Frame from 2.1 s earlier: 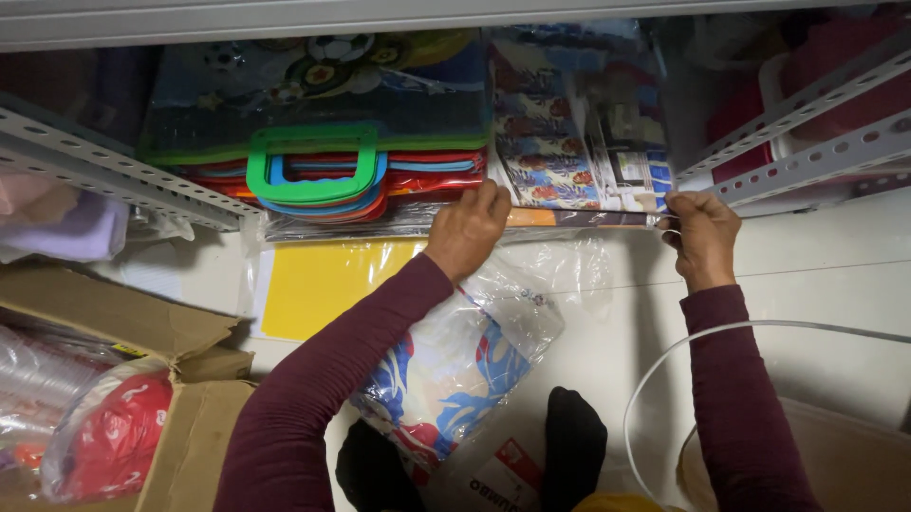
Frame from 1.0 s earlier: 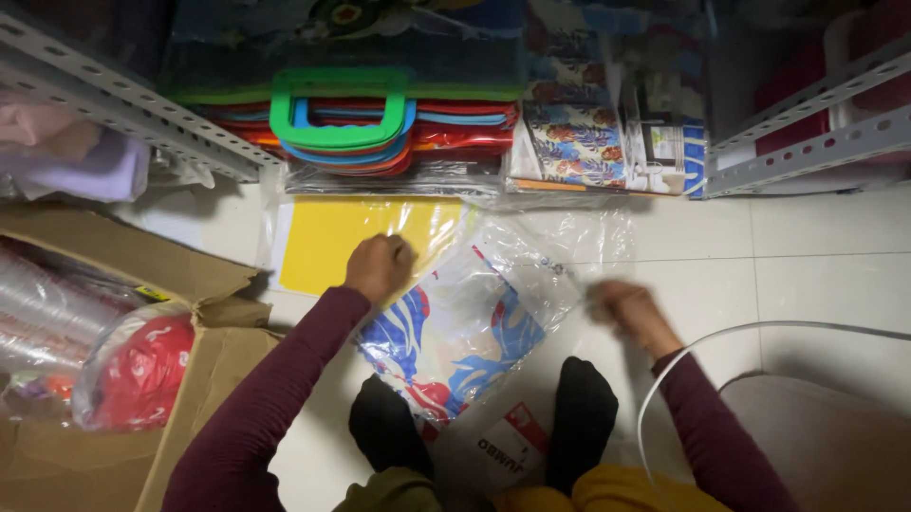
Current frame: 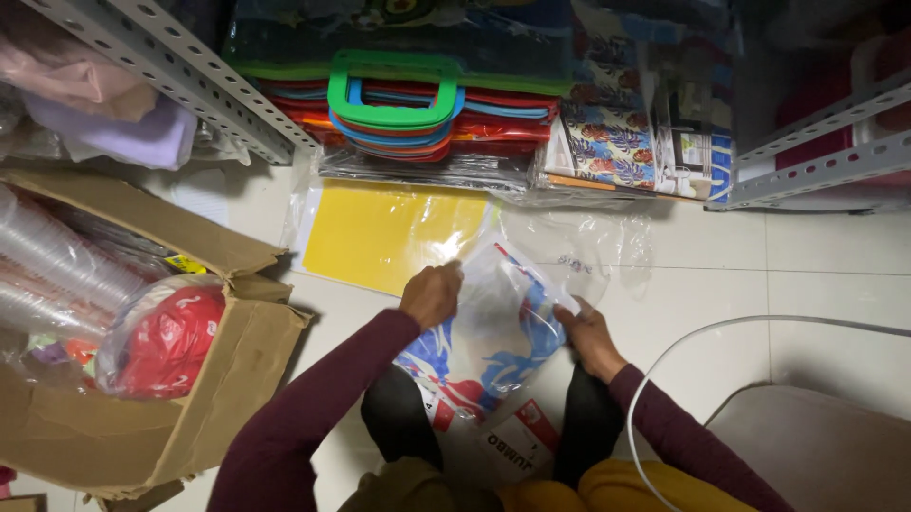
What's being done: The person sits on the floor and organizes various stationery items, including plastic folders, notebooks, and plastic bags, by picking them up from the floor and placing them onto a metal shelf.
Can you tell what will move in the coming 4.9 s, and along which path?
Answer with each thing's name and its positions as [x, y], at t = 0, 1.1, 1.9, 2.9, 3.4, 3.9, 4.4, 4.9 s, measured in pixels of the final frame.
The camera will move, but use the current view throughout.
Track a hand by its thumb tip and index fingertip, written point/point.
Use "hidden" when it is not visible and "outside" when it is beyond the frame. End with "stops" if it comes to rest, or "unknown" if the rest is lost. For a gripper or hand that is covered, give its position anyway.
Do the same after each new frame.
plastic-wrapped blue and red leaf-print pack: [484, 330] [499, 324] [491, 324] [492, 330] [517, 329] [843, 182] [666, 107] [664, 97]
left hand: [458, 277]/[457, 271] [479, 272]/[475, 269] [487, 256]/[490, 215] [494, 264]/[505, 247] [491, 285]/[502, 271] [654, 169]/[696, 153] [590, 161]/[602, 154] [574, 163]/[583, 153]
right hand: [555, 311]/[557, 299] [565, 307]/[567, 300] [567, 344]/[551, 327] [562, 336]/[566, 299] [589, 342]/[590, 309] outside [715, 203]/[718, 192] [712, 197]/[723, 186]

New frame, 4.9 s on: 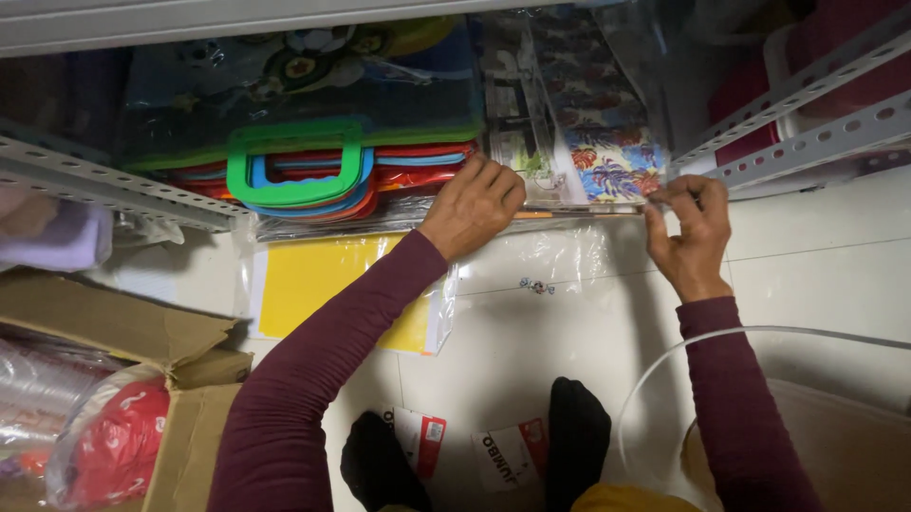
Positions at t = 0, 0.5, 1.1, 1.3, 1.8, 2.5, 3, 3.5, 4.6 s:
plastic-wrapped blue and red leaf-print pack: [572, 121] [570, 121] [570, 121] [570, 123] [557, 139] stops
clear bag of yellow sheets: [346, 289] [346, 289] [346, 289] [346, 289] [346, 289] [370, 303] [420, 335] [439, 336] [499, 398]
left hand: [500, 195]/[507, 184] [488, 209]/[506, 181] [491, 208]/[514, 173] [491, 205]/[512, 171] [431, 267]/[434, 255] [320, 325]/[286, 314] [367, 347]/[359, 319] [404, 297]/[412, 279] [451, 465]/[468, 445]
right hand: [647, 206]/[654, 195] [643, 214]/[670, 185] [667, 178]/[622, 182] [667, 176]/[619, 176] [660, 205]/[614, 214] [482, 299]/[485, 298] [515, 335]/[516, 314] [542, 327]/[526, 313] [556, 312]/[536, 316]

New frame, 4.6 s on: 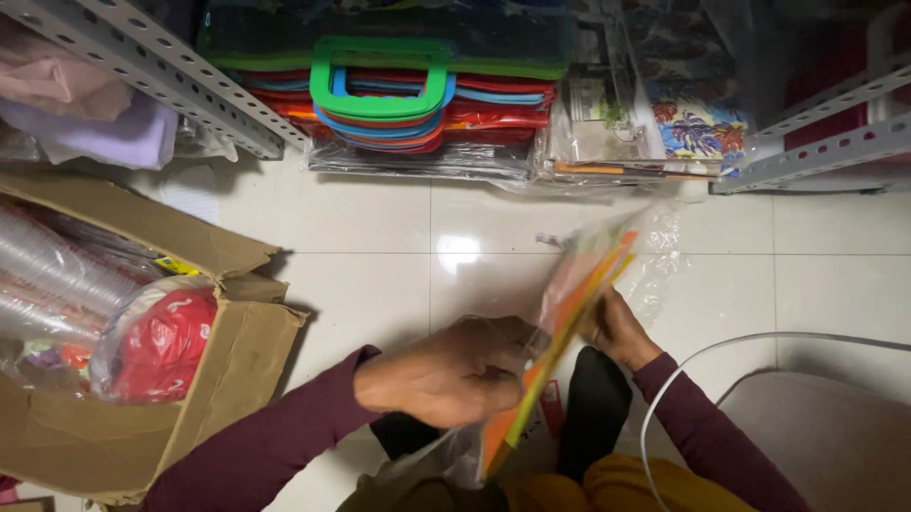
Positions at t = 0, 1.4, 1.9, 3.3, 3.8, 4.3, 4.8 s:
clear bag of yellow sheets: [555, 341] [515, 304] [510, 302] [492, 299] [497, 295] stops
left hand: [510, 392]/[524, 379] [465, 315]/[491, 308] [469, 300]/[485, 289] [413, 270]/[421, 260] [446, 288]/[447, 280] [446, 278]/[451, 273] [448, 288]/[450, 284]
right hand: [596, 281]/[572, 283] [575, 282]/[563, 295] [567, 285]/[556, 301] [487, 332]/[476, 285] stops

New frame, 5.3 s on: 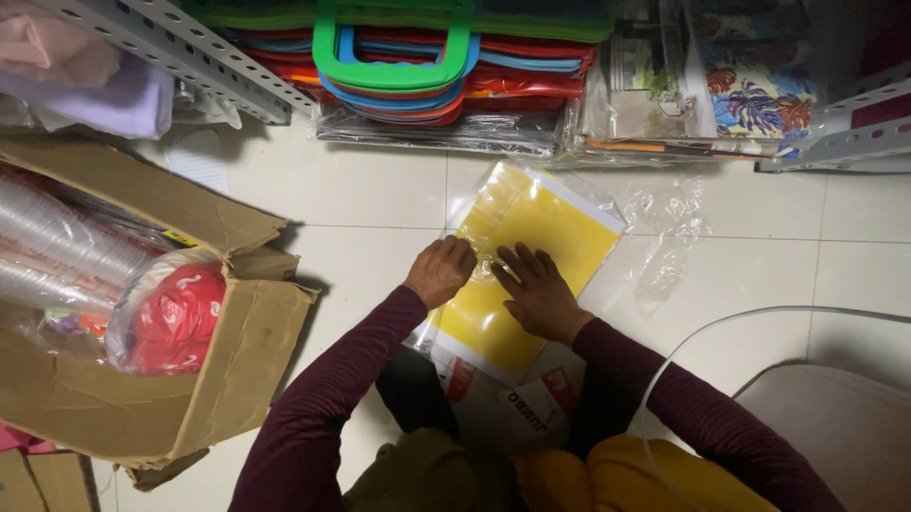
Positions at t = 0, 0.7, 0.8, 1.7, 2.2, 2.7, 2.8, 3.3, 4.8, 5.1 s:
clear bag of yellow sheets: [522, 272] [523, 270] [524, 269] [522, 270] [517, 268] [509, 271] [511, 271] [517, 270] [516, 324] [551, 298]
left hand: [461, 266]/[466, 256] [455, 267]/[460, 256] [456, 268]/[460, 257] [460, 274]/[459, 258] [428, 321]/[412, 255] [397, 337]/[404, 284] [418, 334]/[411, 280] [453, 306]/[424, 260] [458, 349]/[480, 321] [465, 325]/[493, 303]
right hand: [509, 305]/[496, 266] [510, 306]/[497, 266] [511, 307]/[498, 266] [510, 290]/[495, 250] [492, 288]/[477, 247] [488, 250]/[486, 204] [483, 250]/[481, 202] [479, 230]/[481, 176] [566, 352]/[564, 347] [576, 359]/[561, 339]

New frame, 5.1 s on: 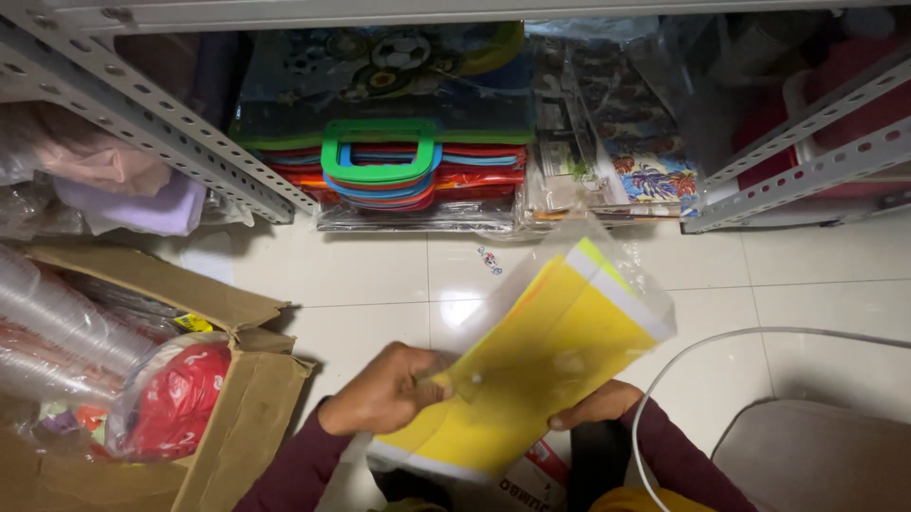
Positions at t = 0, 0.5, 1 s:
clear bag of yellow sheets: [524, 363] [575, 257] [664, 157]
left hand: [447, 388]/[470, 366] [492, 268]/[502, 233] [556, 210]/[548, 195]
right hand: [557, 423]/[542, 406] [636, 291]/[628, 271] [728, 158]/[721, 162]

